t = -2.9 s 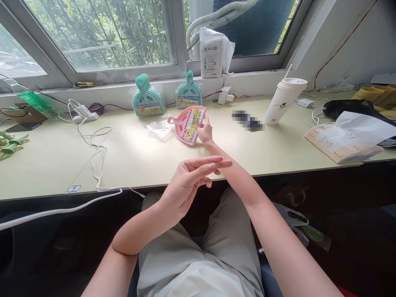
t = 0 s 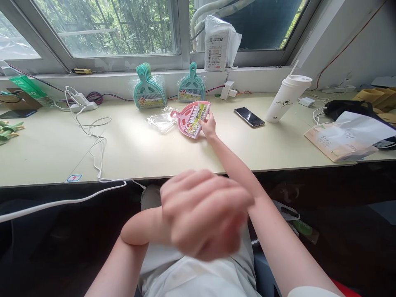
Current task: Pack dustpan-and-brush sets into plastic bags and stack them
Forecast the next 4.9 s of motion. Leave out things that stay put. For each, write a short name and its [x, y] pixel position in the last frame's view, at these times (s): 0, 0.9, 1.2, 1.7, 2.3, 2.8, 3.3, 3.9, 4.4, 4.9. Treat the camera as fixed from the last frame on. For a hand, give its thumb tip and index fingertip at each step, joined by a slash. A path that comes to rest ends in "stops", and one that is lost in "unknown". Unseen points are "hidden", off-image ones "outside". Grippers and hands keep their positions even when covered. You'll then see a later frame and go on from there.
pink dustpan-and-brush set: [192, 119] [199, 118] [193, 121] [195, 120] [196, 119] [193, 123] [186, 124] [192, 110] stops
clear plastic bag: [161, 122] [161, 122] [161, 122] [164, 121] [160, 119] [157, 119] [158, 114] [170, 102] [182, 104] [188, 105]
left hand: [238, 211]/[251, 208] [206, 115]/[206, 115] [180, 116]/[183, 117] [160, 114]/[162, 118] [172, 128]/[171, 123] [162, 128]/[161, 128] [162, 118]/[163, 117] [151, 110]/[140, 108] [183, 118]/[186, 113] [190, 120]/[193, 115]
right hand: [197, 118]/[205, 110] [198, 120]/[205, 111] [198, 121]/[205, 112] [201, 121]/[208, 112] [203, 121]/[208, 113] [202, 123]/[204, 115] [194, 123]/[196, 115] [198, 117]/[200, 114] stops

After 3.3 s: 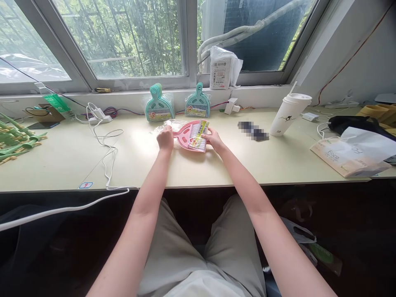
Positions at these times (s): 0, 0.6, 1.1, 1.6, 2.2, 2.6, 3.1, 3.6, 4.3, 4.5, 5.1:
pink dustpan-and-brush set: [192, 136] [198, 124] [196, 123] [198, 121] [186, 126] [193, 133] [196, 129] [167, 122] [155, 110] stops
clear plastic bag: [168, 127] [180, 118] [191, 119] [196, 120] [187, 127] [192, 133] [196, 129] [167, 123] [155, 111] stops
left hand: [171, 130]/[171, 129] [162, 123]/[152, 121] [190, 131]/[193, 126] [197, 133]/[200, 128] [179, 133]/[183, 128] [186, 140]/[190, 138] [188, 132]/[190, 131] [159, 132]/[157, 132] [148, 119]/[142, 113] [149, 119]/[138, 113] [142, 117]/[136, 110]
right hand: [201, 136]/[202, 128] [204, 130]/[206, 127] [202, 128]/[205, 126] [205, 128]/[207, 125] [215, 131]/[211, 121] [210, 131]/[209, 132] [208, 134]/[211, 130] [183, 129]/[182, 125] [166, 117]/[168, 105] [178, 108]/[183, 100] [214, 114]/[214, 113]

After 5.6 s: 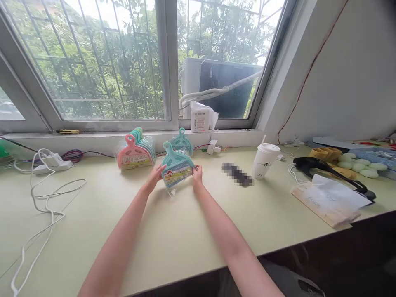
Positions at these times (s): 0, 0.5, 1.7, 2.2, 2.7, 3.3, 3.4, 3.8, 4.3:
teal dustpan: [176, 166] [165, 177] [176, 189] [174, 187] [175, 186] [192, 170] [190, 171] [184, 175] [172, 177]
teal hand brush: [176, 166] [166, 177] [177, 186] [176, 184] [176, 182] [192, 167] [190, 168] [184, 171] [171, 174]
colorful label card: [178, 176] [175, 188] [190, 194] [189, 195] [191, 196] [206, 185] [204, 187] [200, 194] [198, 199]
clear plastic bag: [176, 169] [166, 179] [176, 191] [172, 189] [165, 189] [83, 218] [93, 212] [107, 203] [113, 203]
left hand: [166, 165]/[167, 166] [159, 180]/[159, 179] [164, 185]/[160, 186] [160, 183]/[156, 185] [150, 179]/[149, 180] [133, 189]/[114, 180] [139, 191]/[128, 184] [141, 184]/[134, 180] [164, 181]/[162, 174]
right hand: [195, 168]/[194, 165] [181, 181]/[181, 189] [185, 186]/[186, 178] [185, 184]/[187, 176] [188, 182]/[189, 175] [201, 174]/[204, 171] [199, 174]/[202, 171] [195, 177]/[198, 172] [190, 176]/[189, 181]

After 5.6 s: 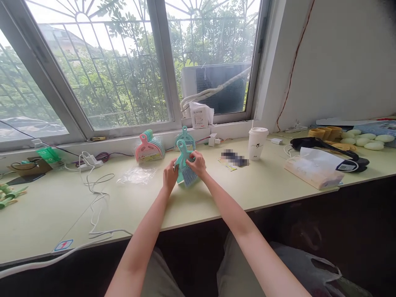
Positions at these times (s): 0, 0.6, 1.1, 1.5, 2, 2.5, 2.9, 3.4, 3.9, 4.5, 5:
teal dustpan: [184, 167] [185, 174] [191, 176] [191, 176] [181, 170] [184, 173] [185, 188] [192, 184] [193, 179] [194, 174] [194, 174]
teal hand brush: [187, 167] [207, 174] [212, 172] [210, 174] [200, 167] [202, 160] [189, 182] [192, 182] [193, 180] [193, 176] [193, 175]
left hand: [178, 164]/[178, 158] [163, 167]/[164, 175] [159, 170]/[164, 168] [176, 176]/[174, 171] [158, 168]/[162, 168] [170, 177]/[175, 173] [172, 176]/[173, 170] [175, 175]/[173, 170] [175, 176]/[176, 171] [175, 176]/[180, 173] [175, 175]/[178, 175]
right hand: [187, 159]/[189, 160] [204, 165]/[206, 165] [207, 167]/[206, 166] [203, 169]/[205, 167] [200, 158]/[202, 158] [202, 152]/[203, 151] [183, 177]/[185, 174] [184, 176]/[187, 174] [184, 177]/[185, 175] [187, 175]/[187, 172] [187, 174]/[187, 173]

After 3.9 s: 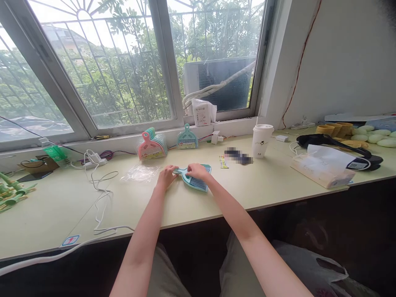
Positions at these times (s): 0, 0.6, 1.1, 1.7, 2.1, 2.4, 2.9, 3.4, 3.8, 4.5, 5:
teal dustpan: [196, 177] [197, 172] [197, 173] [197, 172] [188, 169] [171, 165] [168, 166] [174, 167] [178, 166] [181, 162] [181, 162]
teal hand brush: [196, 178] [195, 174] [195, 173] [195, 174] [188, 169] [173, 165] [169, 165] [175, 165] [177, 164] [182, 160] [182, 160]
colorful label card: [223, 162] [223, 162] [223, 162] [223, 162] [223, 162] [212, 165] [189, 172] [200, 153] [184, 168] [187, 163] [187, 163]
left hand: [178, 174]/[179, 169] [178, 174]/[183, 171] [178, 173]/[181, 173] [178, 171]/[182, 166] [187, 166]/[186, 163] [168, 166]/[167, 163] [162, 166]/[163, 164] [171, 167]/[168, 164] [178, 166]/[173, 163] [182, 169]/[177, 160] [177, 164]/[174, 160]
right hand: [187, 175]/[188, 173] [190, 173]/[189, 170] [190, 172]/[190, 171] [189, 172]/[189, 171] [190, 160]/[189, 158] [210, 161]/[213, 155] [197, 169]/[192, 171] [201, 155]/[201, 154] [179, 174]/[179, 165] [188, 165]/[188, 162] [188, 164]/[189, 162]

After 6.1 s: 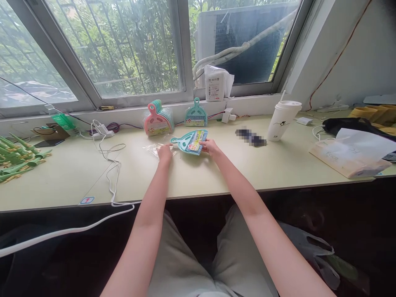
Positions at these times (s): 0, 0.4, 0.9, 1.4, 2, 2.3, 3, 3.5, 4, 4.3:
teal dustpan: [191, 143] [192, 145] [192, 143] [188, 141] [187, 134] [191, 130] [192, 127] stops
teal hand brush: [191, 142] [192, 144] [191, 142] [188, 140] [187, 134] [192, 130] [192, 128] stops
colorful label card: [197, 142] [198, 143] [196, 141] [191, 141] [193, 138] [196, 135] stops
clear plastic bag: [158, 149] [160, 147] [157, 146] [167, 136] [175, 127] [181, 128] [184, 125] [185, 125] [187, 124] [189, 124]
left hand: [170, 152]/[173, 145] [164, 152]/[167, 149] [162, 145]/[165, 144] [175, 141]/[177, 141] [168, 131]/[177, 131] [185, 139]/[189, 137] [190, 138]/[193, 133] [189, 141]/[188, 134] [191, 138]/[191, 134] [193, 141]/[192, 134]
right hand: [200, 143]/[199, 140] [202, 144]/[201, 142] [200, 143]/[198, 140] [192, 143]/[194, 140] [194, 138]/[196, 136] [197, 136]/[199, 134] [197, 134]/[200, 132] [196, 140]/[197, 135] [196, 136]/[199, 134] [197, 136]/[201, 134]

